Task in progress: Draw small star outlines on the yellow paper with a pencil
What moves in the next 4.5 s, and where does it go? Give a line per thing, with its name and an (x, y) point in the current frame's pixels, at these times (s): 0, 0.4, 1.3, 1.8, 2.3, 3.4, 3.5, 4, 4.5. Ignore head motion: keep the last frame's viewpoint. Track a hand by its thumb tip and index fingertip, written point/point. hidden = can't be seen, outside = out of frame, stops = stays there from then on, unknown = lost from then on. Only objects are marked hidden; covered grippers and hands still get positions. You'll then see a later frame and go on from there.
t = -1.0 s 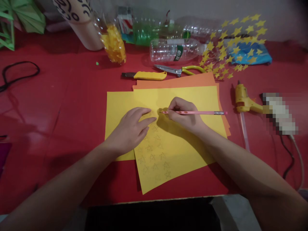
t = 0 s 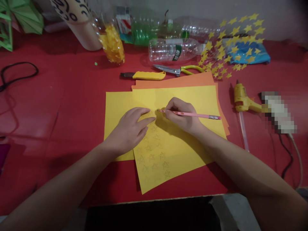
right hand: (164, 112)/(169, 114) (168, 111)/(172, 113) (169, 112)/(172, 114) (166, 115)/(171, 117) (166, 116)/(170, 118) (166, 119)/(170, 120) (165, 119)/(170, 120) (165, 120)/(169, 121) (165, 117)/(170, 119)

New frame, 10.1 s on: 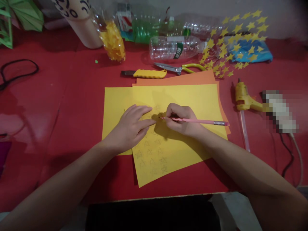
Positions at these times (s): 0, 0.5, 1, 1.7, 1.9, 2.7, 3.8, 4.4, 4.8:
pink pencil: (194, 121) (194, 121) (209, 103) (193, 117) (193, 117) (191, 116) (196, 116) stops
left hand: (148, 125)/(155, 123) (147, 125)/(155, 123) (145, 121)/(153, 116) (143, 120)/(151, 121) stops
right hand: (167, 120)/(172, 122) (166, 120)/(171, 122) (173, 101)/(179, 109) (164, 119)/(170, 121) (164, 119)/(169, 121) (163, 116)/(169, 118) (167, 117)/(173, 118) stops

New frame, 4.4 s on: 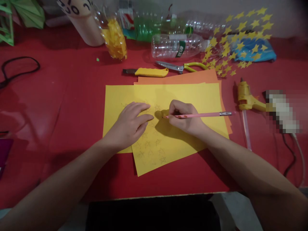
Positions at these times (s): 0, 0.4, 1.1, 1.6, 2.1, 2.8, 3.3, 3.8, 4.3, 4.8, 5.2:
pink pencil: (199, 116) (198, 117) (191, 119) (193, 119) (197, 118) (197, 119) (195, 122) (194, 122) (206, 105) (203, 108) (200, 112)
yellow paper sheet with star outlines: (172, 127) (172, 127) (172, 127) (172, 127) (172, 127) (172, 127) (172, 127) (172, 127) (172, 122) (173, 121) (173, 119)
left hand: (146, 119)/(152, 119) (146, 119)/(153, 120) (146, 119)/(153, 120) (146, 120)/(152, 120) (146, 119)/(152, 120) (146, 119)/(153, 120) (146, 120)/(153, 119) (147, 120)/(152, 119) (152, 126)/(154, 110) (152, 123)/(154, 118) (156, 116)/(159, 112)
right hand: (171, 118)/(176, 118) (168, 118)/(174, 118) (162, 118)/(169, 120) (164, 117)/(170, 119) (168, 116)/(173, 117) (168, 117)/(174, 118) (167, 120)/(171, 122) (165, 120)/(170, 122) (170, 102)/(175, 109) (172, 110)/(175, 108) (169, 116)/(174, 115)

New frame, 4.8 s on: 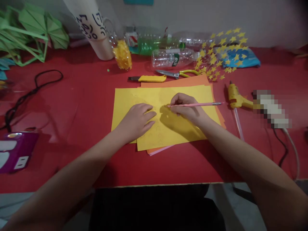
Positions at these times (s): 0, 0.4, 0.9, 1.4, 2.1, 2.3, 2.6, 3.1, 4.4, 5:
pink pencil: (196, 105) (194, 108) (193, 112) (193, 112) (193, 111) (193, 111) (195, 110) (197, 110) (191, 115) (191, 115)
left hand: (153, 120)/(155, 117) (156, 114)/(159, 111) (155, 116)/(158, 114) stops
right hand: (169, 108)/(172, 106) (168, 113)/(172, 112) (168, 115)/(172, 115) (168, 114)/(171, 116) (168, 110)/(173, 112) (168, 110)/(173, 113) (171, 113)/(176, 113) (172, 114)/(177, 114) (166, 113)/(171, 115) (166, 113)/(171, 115)

